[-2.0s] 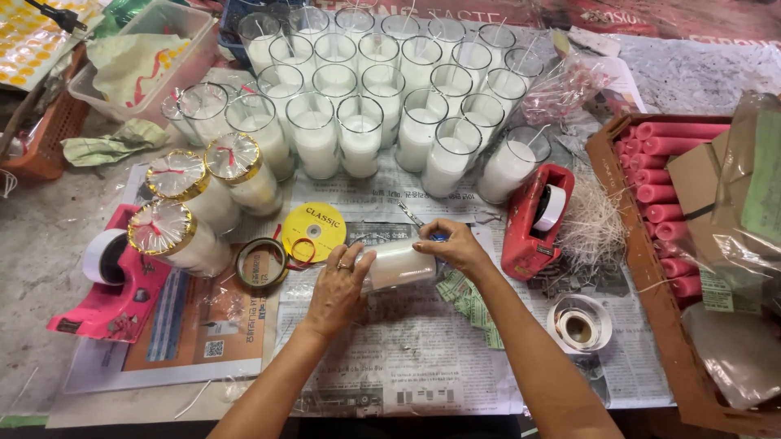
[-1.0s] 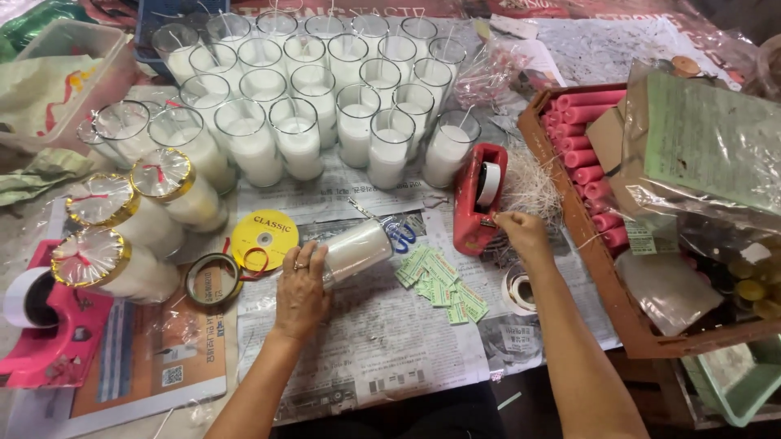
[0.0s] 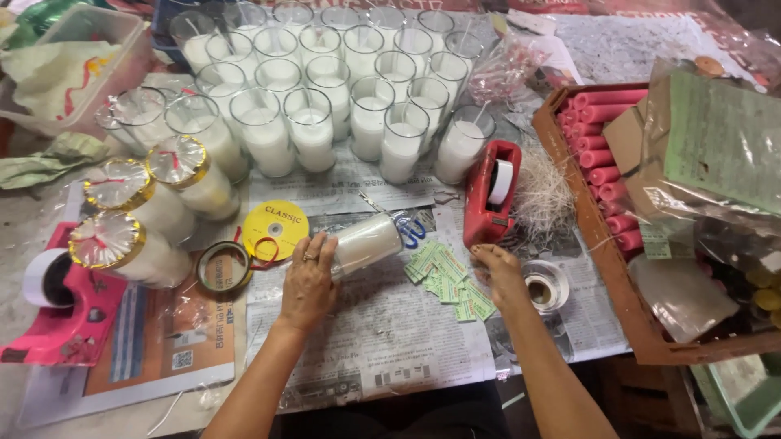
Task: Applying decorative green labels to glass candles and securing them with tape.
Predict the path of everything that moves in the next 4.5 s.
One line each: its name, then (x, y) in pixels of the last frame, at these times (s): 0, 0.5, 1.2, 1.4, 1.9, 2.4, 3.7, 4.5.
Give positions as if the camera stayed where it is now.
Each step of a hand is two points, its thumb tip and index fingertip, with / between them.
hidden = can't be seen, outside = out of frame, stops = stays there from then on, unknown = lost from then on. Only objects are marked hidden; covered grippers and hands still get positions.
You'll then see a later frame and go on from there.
white glass candle with gold rim and clear wrap: (364, 244) (350, 253) (351, 256) (348, 253) (362, 243) (375, 234) (354, 241) (354, 241)
left hand: (331, 281)/(334, 240) (337, 285)/(323, 240) (340, 283)/(311, 237) (337, 283)/(309, 238) (351, 272)/(328, 241) (380, 216)/(364, 216) (360, 207)/(361, 189) (362, 238)/(365, 210)
right hand: (472, 249)/(474, 249) (339, 255)/(338, 245) (330, 248)/(332, 225) (320, 242)/(330, 230) (375, 273)/(373, 267) (362, 234)/(368, 244) (354, 242)/(350, 227) (359, 224)/(351, 216)

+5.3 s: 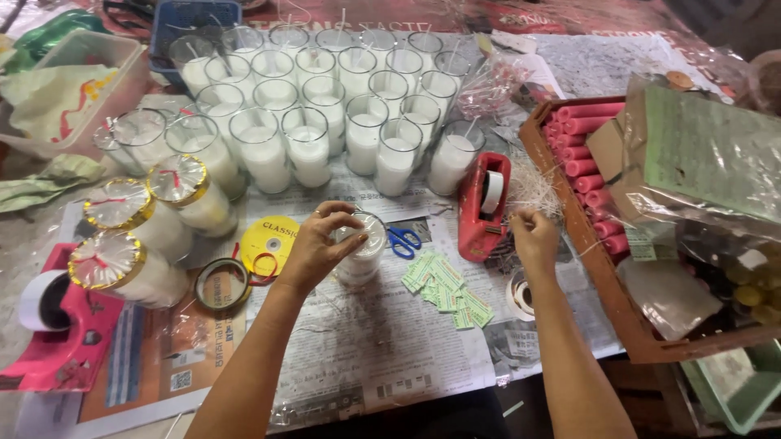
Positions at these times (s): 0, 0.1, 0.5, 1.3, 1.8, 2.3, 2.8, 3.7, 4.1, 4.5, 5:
left hand: (365, 238)/(361, 230) (365, 237)/(361, 229) (365, 236)/(360, 230) (366, 234)/(361, 232) (362, 231)/(361, 230) (353, 239)/(358, 235) (352, 239)/(356, 235) (353, 237)/(356, 234) (353, 238)/(355, 233) (337, 230)/(343, 214) (329, 237)/(334, 211)
right hand: (509, 219)/(513, 215) (503, 223)/(505, 224) (504, 221)/(503, 222) (419, 241)/(417, 234) (367, 240)/(373, 235) (365, 235)/(374, 203) (379, 203)/(378, 201) (491, 249)/(492, 250) (474, 255)/(475, 256) (385, 240)/(383, 236) (355, 244)/(360, 235)

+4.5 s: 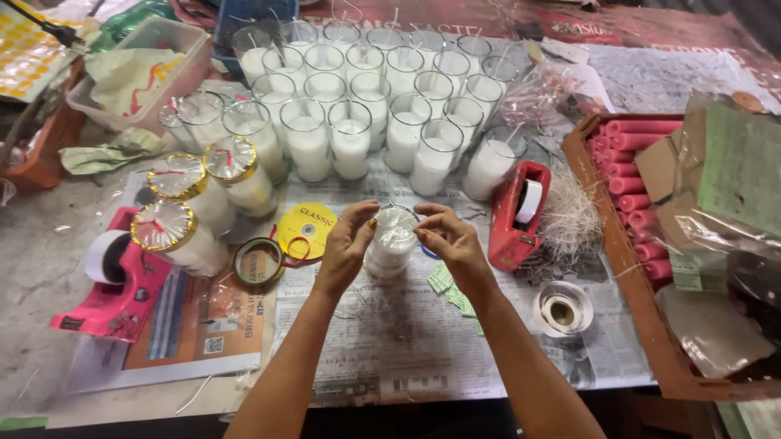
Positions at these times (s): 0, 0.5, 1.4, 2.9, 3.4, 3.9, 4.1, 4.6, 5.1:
left hand: (373, 221)/(380, 206) (364, 226)/(371, 202) (364, 261)/(408, 275) (389, 212)/(409, 186) (350, 187)/(363, 176) (381, 225)/(382, 224) (349, 221)/(355, 186) (412, 208)/(412, 204) (417, 213)/(420, 216)
right hand: (418, 235)/(416, 230) (388, 236)/(393, 228) (377, 203)/(374, 211) (470, 186)/(462, 183) (464, 208)/(456, 201) (471, 213)/(465, 207) (451, 236)/(449, 205) (381, 236)/(394, 211) (376, 220)/(388, 208)

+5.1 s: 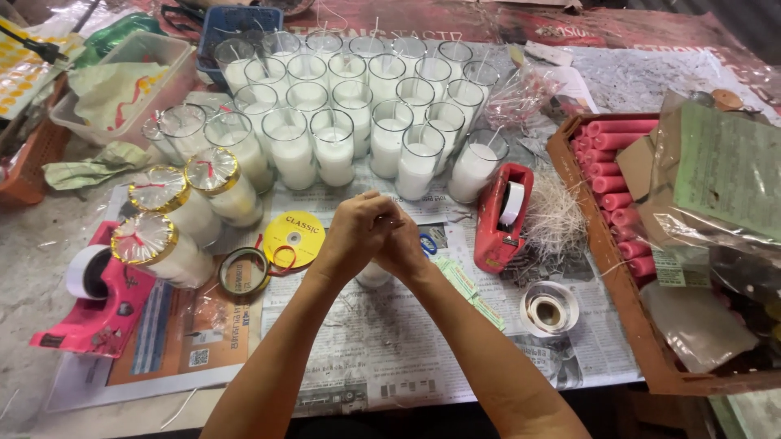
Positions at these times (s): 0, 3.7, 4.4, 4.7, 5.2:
left hand: (396, 219)/(398, 222) (364, 233)/(357, 217) (339, 268)/(314, 236) (324, 266)/(302, 240) (336, 252)/(318, 225)

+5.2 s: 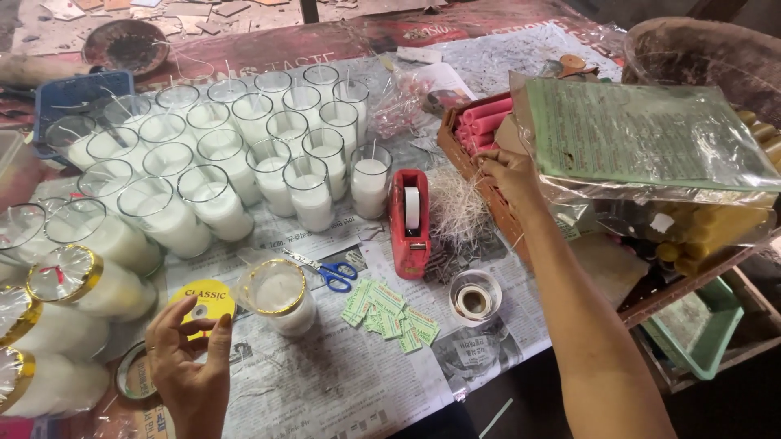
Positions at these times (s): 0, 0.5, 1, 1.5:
short white string: (481, 180) (479, 183) (475, 198) (429, 184)
left hand: (226, 322)/(195, 301) (253, 313)/(231, 301) (467, 204)/(467, 197) (417, 167)/(416, 173)
right hand: (481, 163)/(476, 153) (479, 189)/(474, 188) (474, 215)/(466, 207) (489, 233)/(483, 232)

